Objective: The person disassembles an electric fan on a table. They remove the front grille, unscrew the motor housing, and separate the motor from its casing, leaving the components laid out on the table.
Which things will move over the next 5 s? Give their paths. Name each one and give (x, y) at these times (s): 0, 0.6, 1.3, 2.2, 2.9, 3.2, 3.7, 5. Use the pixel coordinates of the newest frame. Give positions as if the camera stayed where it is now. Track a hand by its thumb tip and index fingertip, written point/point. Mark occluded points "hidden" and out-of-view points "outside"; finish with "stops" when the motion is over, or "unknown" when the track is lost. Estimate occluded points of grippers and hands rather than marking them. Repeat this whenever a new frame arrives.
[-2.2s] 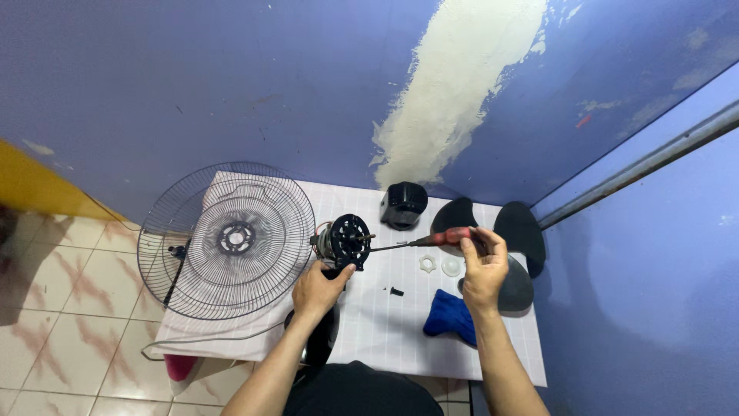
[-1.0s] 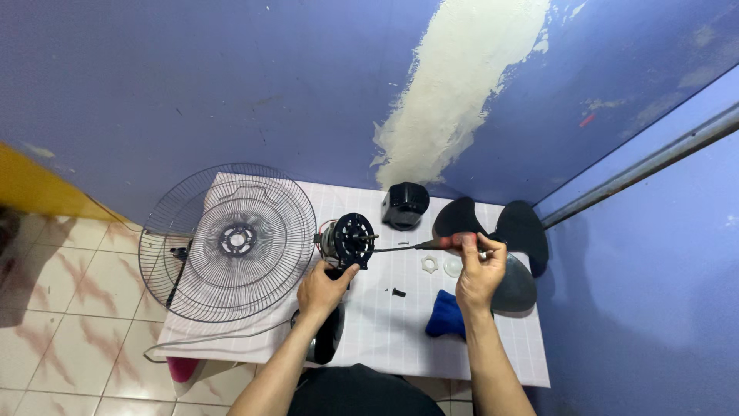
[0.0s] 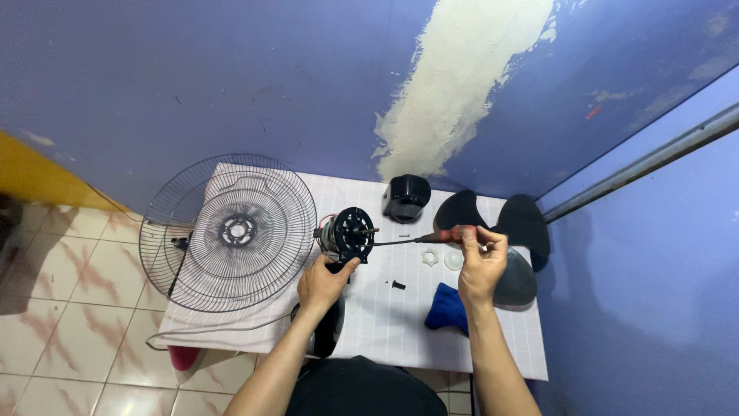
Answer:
right hand: (469, 232)/(478, 227) (468, 232)/(478, 226) (469, 232)/(478, 226) (466, 232)/(476, 218) (461, 228)/(472, 216) (462, 230)/(473, 218) (461, 232)/(472, 220) (457, 234)/(464, 219)

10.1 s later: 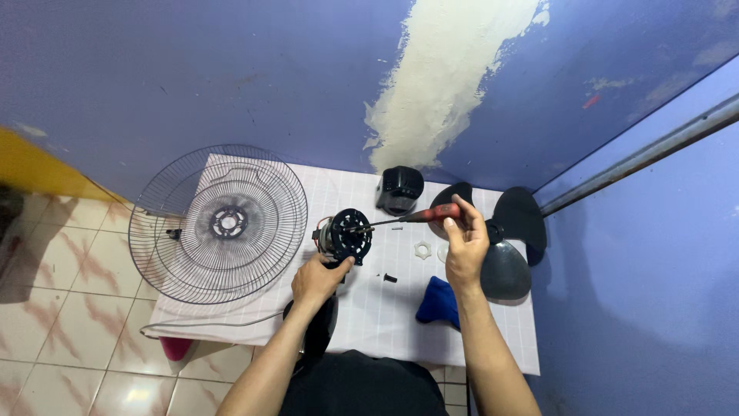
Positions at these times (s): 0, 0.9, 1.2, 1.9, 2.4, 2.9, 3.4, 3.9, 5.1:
red-handled screwdriver: (415, 217) (439, 214) (434, 241) (413, 267) (406, 263) (398, 258) stops
round black motor cover plate: (351, 235) (353, 231) (353, 228) (350, 226) (337, 224) (325, 223) (320, 220) (332, 204) (364, 224)
left hand: (353, 261)/(331, 265) (356, 258)/(336, 266) (354, 256)/(335, 266) (347, 255)/(340, 265) (340, 255)/(334, 265) (331, 263)/(324, 261) (324, 264)/(312, 259) (326, 265)/(312, 259) (329, 272)/(312, 264)
right hand: (449, 219)/(459, 202) (475, 226)/(482, 217) (448, 265)/(458, 259) (425, 297)/(429, 294) (377, 235)/(376, 231) (363, 234)/(361, 234) (361, 234)/(359, 235) (376, 225)/(376, 226) (387, 237)/(387, 237)

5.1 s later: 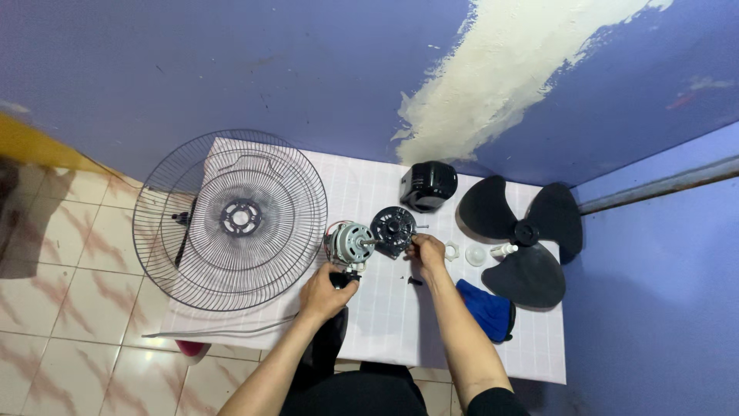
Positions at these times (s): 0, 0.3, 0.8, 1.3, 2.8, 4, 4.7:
fan motor on black stand: (349, 247) (352, 248) (360, 246) (362, 252) (355, 236) (349, 230) (350, 230)
left hand: (356, 283)/(336, 271) (358, 284)/(339, 271) (365, 287)/(345, 269) (366, 292)/(346, 275) (340, 247)/(330, 236) (353, 254)/(354, 242) (356, 254)/(362, 241)
right hand: (413, 236)/(413, 236) (409, 230)/(407, 230) (414, 228)/(412, 228) (414, 277)/(413, 274) (357, 229)/(354, 215) (355, 232)/(356, 220) (352, 255)/(354, 237)

